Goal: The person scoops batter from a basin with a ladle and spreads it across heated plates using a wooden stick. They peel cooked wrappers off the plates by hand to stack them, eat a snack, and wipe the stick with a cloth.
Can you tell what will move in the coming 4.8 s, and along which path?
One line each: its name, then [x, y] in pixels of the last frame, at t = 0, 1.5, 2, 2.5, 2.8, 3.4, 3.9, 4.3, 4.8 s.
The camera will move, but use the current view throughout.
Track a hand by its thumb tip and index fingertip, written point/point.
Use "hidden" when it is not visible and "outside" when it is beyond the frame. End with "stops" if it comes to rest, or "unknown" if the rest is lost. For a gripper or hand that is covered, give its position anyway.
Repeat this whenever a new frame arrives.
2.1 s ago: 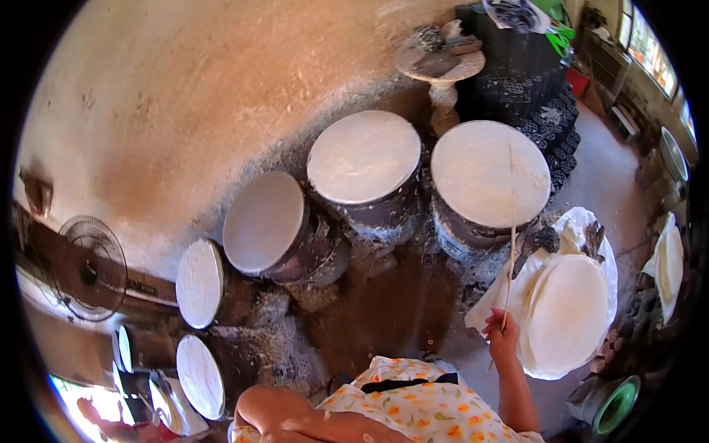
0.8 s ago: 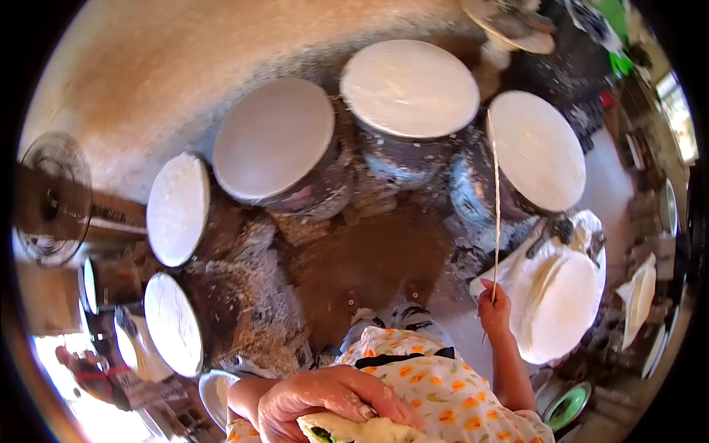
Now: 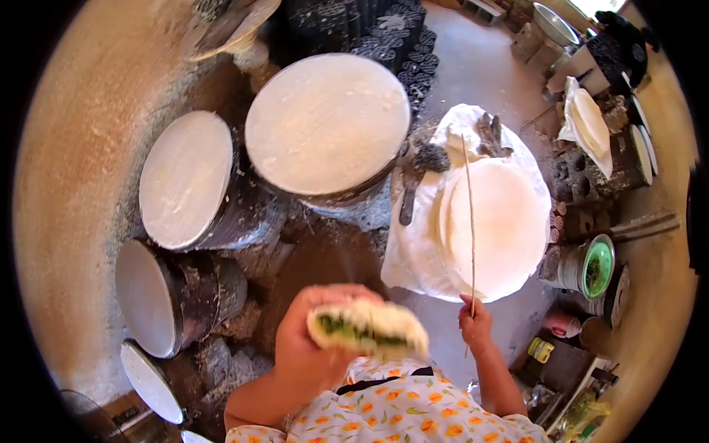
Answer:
long flat wooden stick: [472, 238] [499, 235] [232, 209] outside hidden hidden outside outside [178, 422]
rolled snack with green filling: [368, 330] [426, 183] stops
left hand: [366, 349]/[349, 302] [400, 238]/[389, 227] [309, 423]/[315, 422] outside outside outside outside outside [193, 402]/[192, 389]
right hand: [464, 311]/[462, 299] [481, 304]/[479, 290] [326, 276]/[308, 268] outside unknown

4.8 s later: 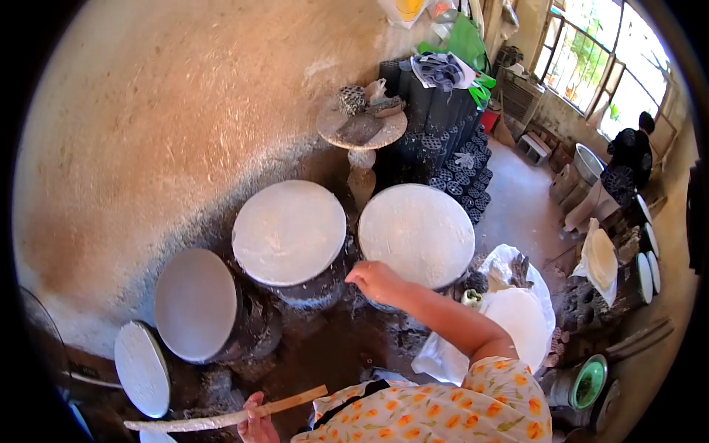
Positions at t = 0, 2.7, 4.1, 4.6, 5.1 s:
long flat wooden stick: [227, 419] [161, 262] hidden [192, 318] [183, 310]
checkered towel: [439, 71] [448, 33] [337, 182] [272, 208] [279, 218]
left hand: [260, 405]/[260, 395] [255, 272]/[252, 270] [226, 280]/[226, 274] [200, 315]/[206, 311] [202, 308]/[208, 303]
right hand: [354, 280]/[350, 282] [472, 14]/outside [317, 196]/[296, 183] [333, 214]/[316, 202] [333, 224]/[321, 214]

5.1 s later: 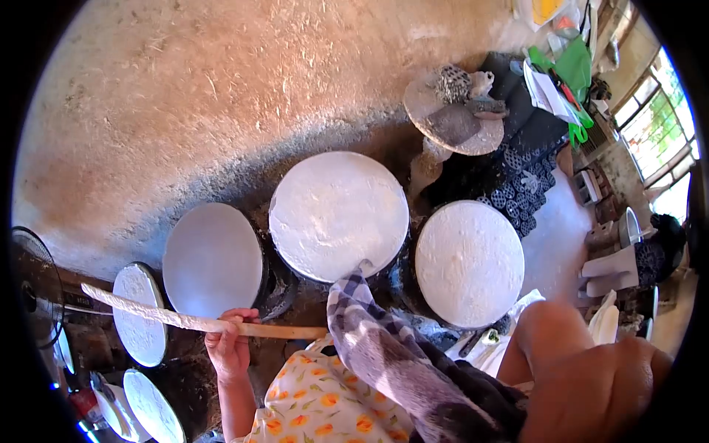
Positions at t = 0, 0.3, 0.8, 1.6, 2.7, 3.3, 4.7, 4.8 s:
long flat wooden stick: [205, 324] [196, 277] [117, 229] [217, 156] [177, 205] [191, 189] [218, 178] [218, 174]
checkered towel: [410, 371] [478, 320] [363, 309] [331, 261] [269, 278] [272, 254] [291, 242] [295, 241]
dark rectangular pad: [453, 123] [453, 123] [453, 123] [453, 123] [451, 123] [482, 125] stops
white paper booklet: [549, 93] [549, 93] [549, 93] [549, 93] [549, 93] [549, 93] [470, 69] [449, 71]
left hand: [229, 326]/[237, 318] [280, 342]/[296, 328] [227, 315]/[232, 308] [245, 262]/[255, 234] [259, 270]/[240, 252] [274, 249]/[258, 235] [273, 245]/[265, 237] [269, 244]/[262, 235]
right hand: [453, 344]/[444, 327] [421, 325]/[416, 305] [452, 231]/[444, 228] [361, 247]/[365, 214] [474, 127]/[479, 121] [500, 131]/[501, 123] [466, 91]/[459, 76] [452, 103]/[444, 90]

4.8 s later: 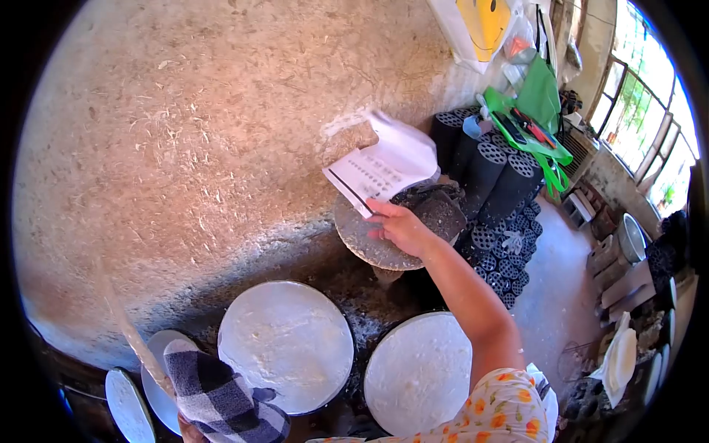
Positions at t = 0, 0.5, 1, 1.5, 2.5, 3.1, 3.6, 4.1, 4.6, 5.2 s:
long flat wooden stick: [142, 349] [148, 348] [231, 272] [137, 308] [169, 407] [159, 416] outside outside outside outside
checkered towel: [224, 399] [224, 396] [302, 330] [415, 123] [387, 156] stops
left hand: [191, 412]/[193, 394] [200, 415]/[194, 378] [280, 361]/[265, 321] [217, 383]/[193, 347] [201, 423]/[195, 408] outside/[179, 441] unknown
right hand: [377, 220]/[368, 201] [401, 231]/[395, 212] [321, 381]/[305, 312] [422, 136]/[440, 106] [273, 368]/[253, 367] outside outside outside outside outside

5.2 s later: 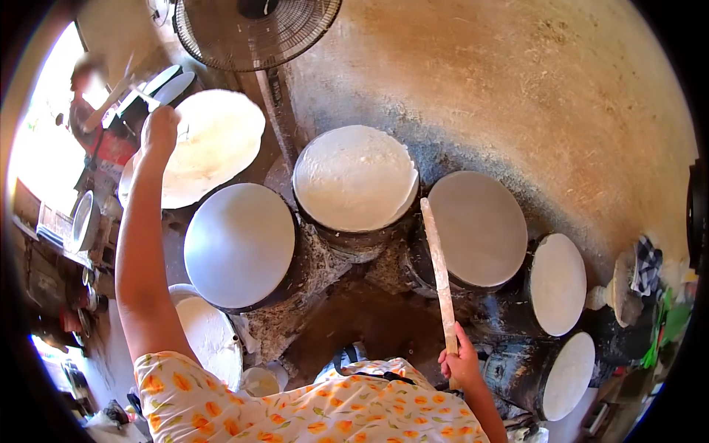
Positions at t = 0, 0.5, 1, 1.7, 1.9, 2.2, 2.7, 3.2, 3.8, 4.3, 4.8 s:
long flat wooden stick: [442, 282] [424, 284] [415, 291] [432, 304] [460, 321] [507, 393] outside outside [529, 388] [343, 281] [299, 261]
ladle with wooden handle: [234, 343] [234, 343] [234, 343] [234, 343] [234, 343] [234, 343] [234, 343] [234, 343] [234, 343] [225, 343] [213, 360]
thin round white wrapper: [199, 146] [352, 170] [357, 176] [348, 120] [389, 166] [513, 390] outside outside outside hidden hidden
thin round white wrapper: [354, 178] [354, 178] [361, 184] [345, 124] [380, 166] [508, 390] outside outside hidden hidden hidden
left hand: [175, 118]/[174, 119] [365, 184]/[362, 189] [388, 217]/[378, 208] [334, 106]/[329, 105] [387, 142]/[379, 140] [517, 378]/[517, 377] outside outside [284, 404]/[290, 408] [224, 338]/[233, 335] [212, 355]/[212, 357]
right hand: [448, 358]/[457, 324] [445, 350]/[445, 319] [445, 357]/[441, 329] [438, 387]/[445, 360] [445, 399]/[457, 374] outside/[477, 430] outside outside outside/[488, 431] [348, 369]/[350, 342] [341, 338]/[334, 316]

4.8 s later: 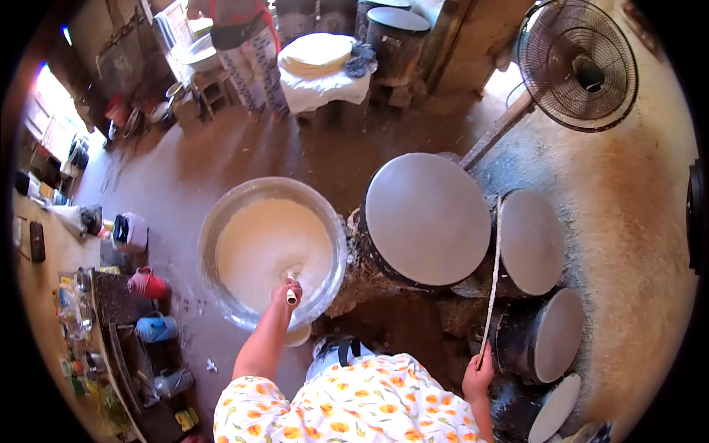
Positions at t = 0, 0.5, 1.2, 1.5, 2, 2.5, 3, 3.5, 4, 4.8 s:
long flat wooden stick: [494, 282] [453, 261] [419, 247] [401, 263] [403, 248] [489, 258] [483, 274] [470, 222] [460, 229] [426, 214]
ladle with wooden handle: [291, 286] [257, 264] [214, 315] [204, 314] [316, 278] [469, 240] [461, 185] [425, 189] [394, 191] [377, 175]
left hand: [290, 278]/[289, 280] [250, 278]/[260, 277] [210, 330]/[222, 325] [207, 346]/[217, 340] [315, 313]/[318, 319] [462, 270]/[462, 270] [432, 212]/[443, 190] [407, 223]/[411, 201] [379, 224]/[385, 211] [357, 210]/[367, 205]
right hand: [478, 358]/[490, 340] [462, 352]/[469, 330] [442, 337]/[443, 315] [438, 343]/[436, 323] [450, 332]/[447, 318] [484, 331]/[490, 309] [471, 349]/[481, 328] [463, 283]/[469, 260] [451, 286]/[457, 264] [443, 283]/[439, 260]

